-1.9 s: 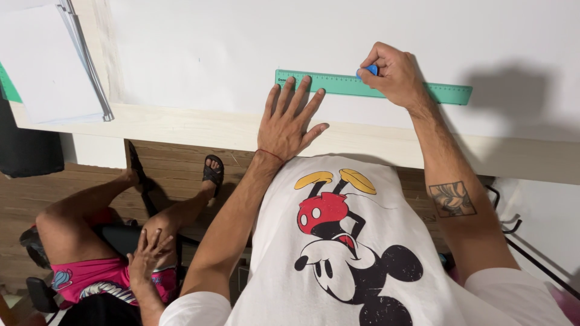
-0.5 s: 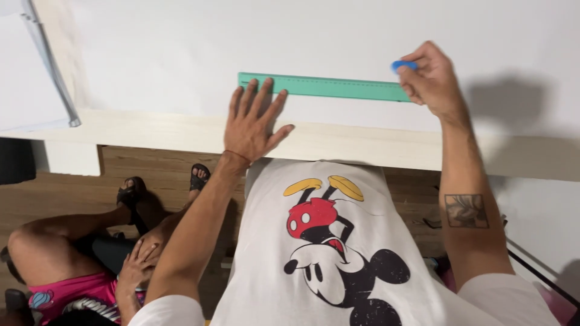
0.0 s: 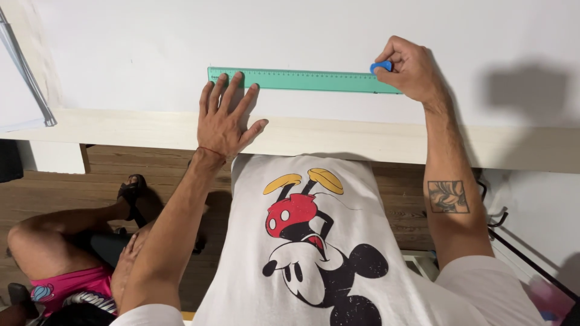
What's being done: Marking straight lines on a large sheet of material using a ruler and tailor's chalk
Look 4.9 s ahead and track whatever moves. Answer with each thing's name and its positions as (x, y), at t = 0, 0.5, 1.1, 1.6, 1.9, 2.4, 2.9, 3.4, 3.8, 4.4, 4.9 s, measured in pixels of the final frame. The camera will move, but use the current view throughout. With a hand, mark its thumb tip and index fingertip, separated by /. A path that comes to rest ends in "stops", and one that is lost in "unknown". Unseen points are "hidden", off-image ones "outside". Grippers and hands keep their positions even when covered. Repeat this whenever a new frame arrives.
green plastic ruler: (305, 81) (307, 80) (310, 78) (311, 78) (312, 77) (314, 75) (463, 84) (473, 79) (470, 82) (478, 86) (472, 85)
blue tailor's chalk: (382, 67) (379, 70) (379, 69) (380, 66) (380, 69) (418, 52) (541, 89) (540, 85) (543, 87) (464, 62) (458, 63)
left hand: (266, 121)/(256, 85) (269, 120)/(258, 85) (270, 120)/(262, 84) (271, 119)/(262, 84) (272, 118)/(263, 82) (270, 119)/(262, 83) (415, 127)/(413, 89) (427, 121)/(423, 87) (425, 121)/(420, 88) (427, 119)/(421, 87) (424, 118)/(415, 87)
right hand: (378, 71)/(383, 69) (375, 74)/(377, 71) (370, 75)/(375, 66) (370, 68)/(376, 60) (369, 75)/(376, 67) (413, 50)/(419, 46) (539, 84)/(549, 81) (533, 82)/(543, 74) (536, 84)/(546, 78) (454, 68)/(456, 60) (448, 70)/(449, 64)

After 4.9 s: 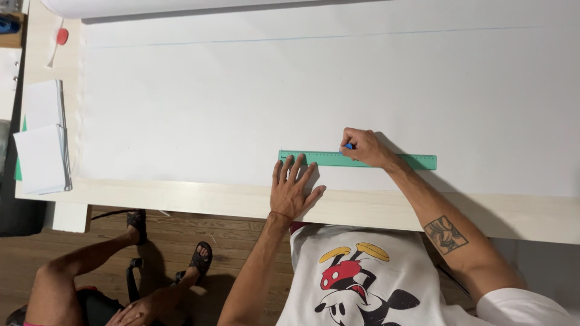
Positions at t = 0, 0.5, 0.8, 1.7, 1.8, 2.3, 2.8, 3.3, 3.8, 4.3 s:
blue tailor's chalk: (348, 147) (349, 145) (349, 144) (410, 141) (411, 147) (408, 150) (408, 149) (411, 146) (415, 146) (416, 143)
right hand: (342, 152)/(343, 147) (342, 151)/(344, 146) (341, 150)/(343, 145) (408, 144)/(409, 137) (409, 150)/(409, 142) (404, 154)/(404, 146) (400, 153)/(404, 147) (402, 152)/(406, 146) (405, 151)/(408, 146) (405, 147)/(408, 142)

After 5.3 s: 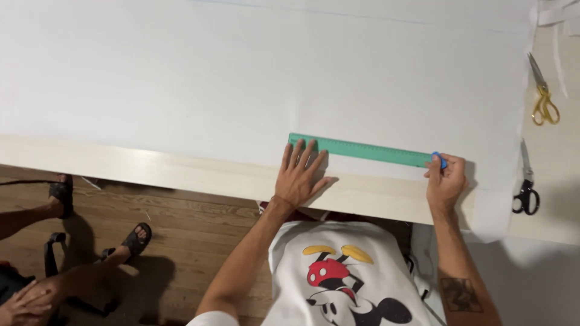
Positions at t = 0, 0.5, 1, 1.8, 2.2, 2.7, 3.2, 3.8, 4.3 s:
green plastic ruler: (369, 152) (384, 151) (379, 150) stops
blue tailor's chalk: (440, 160) (456, 159) (426, 137) (373, 138) (372, 137) (372, 134) (434, 122) (429, 142) (429, 146)
left hand: (334, 180)/(327, 151) (346, 183)/(342, 151) (346, 183)/(342, 151) (345, 183)/(340, 151) (350, 182)/(336, 151) stops
right hand: (434, 154)/(441, 155) (455, 155)/(460, 154) (423, 136)/(426, 132) (368, 139)/(367, 134) (365, 140)/(365, 136) (365, 137)/(366, 132) (430, 123)/(434, 119) (425, 146)/(425, 138) (426, 150)/(424, 142)

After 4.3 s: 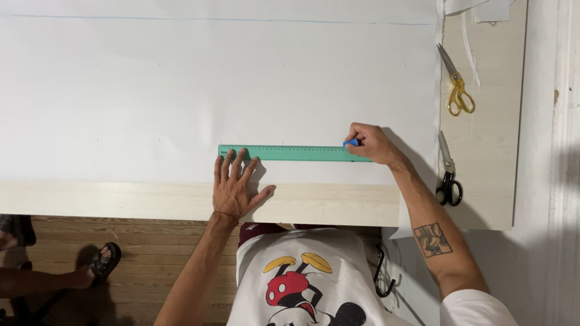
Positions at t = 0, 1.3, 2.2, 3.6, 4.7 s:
green plastic ruler: (297, 154) (329, 158) (360, 154) stops
blue tailor's chalk: (352, 143) (404, 154) (428, 157) (411, 140) (411, 140)
left hand: (273, 187)/(256, 158) (298, 190)/(285, 162) (364, 187)/(357, 161) stops
right hand: (349, 147)/(347, 140) (397, 153)/(403, 147) (423, 155)/(428, 151) (408, 142)/(408, 137) (403, 145)/(404, 139)

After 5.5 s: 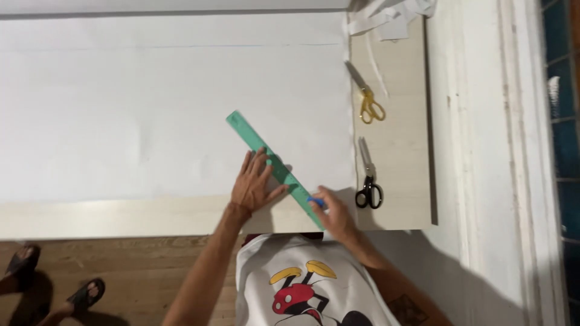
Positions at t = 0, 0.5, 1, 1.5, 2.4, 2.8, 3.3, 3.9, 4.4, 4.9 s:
green plastic ruler: (279, 170) (307, 124) (311, 111) stops
blue tailor's chalk: (316, 201) (342, 201) (373, 163) (366, 166) (364, 153) (363, 144) (361, 136) (346, 133) (330, 77) (323, 69)
left hand: (290, 186)/(273, 168) (315, 132)/(312, 91) (316, 126)/(316, 77) (317, 126)/(318, 74) (315, 129)/(316, 75) stops
right hand: (308, 204)/(311, 199) (338, 200)/(343, 196) (370, 162)/(372, 160) (361, 165)/(365, 161) (360, 153)/(365, 148) (359, 144)/(364, 139) (360, 136)/(363, 132) (346, 136)/(348, 130) (328, 76)/(330, 74) (317, 69)/(321, 64)

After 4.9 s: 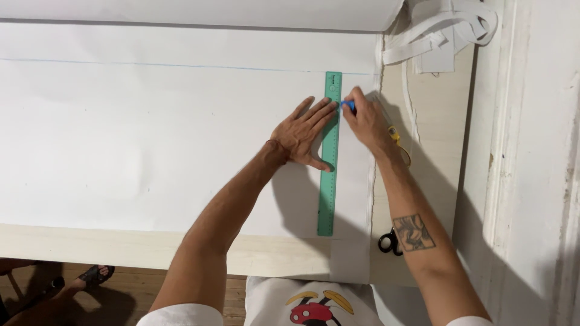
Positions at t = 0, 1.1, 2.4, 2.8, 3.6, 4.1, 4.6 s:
green plastic ruler: (329, 154) (331, 155) (318, 160) (305, 178) (327, 194) stops
blue tailor's chalk: (348, 106) (346, 168) (394, 238) (347, 219) (341, 217) (340, 228) (346, 210)
left hand: (330, 176)/(336, 112) (331, 174)/(337, 111) (320, 181)/(326, 116) (309, 218)/(309, 173) (329, 234)/(331, 187) stops
right hand: (340, 106)/(345, 100) (339, 168)/(345, 169) (390, 237)/(395, 234) (343, 219)/(347, 213) (335, 219)/(339, 213) (329, 230)/(336, 224) (339, 208)/(342, 204)

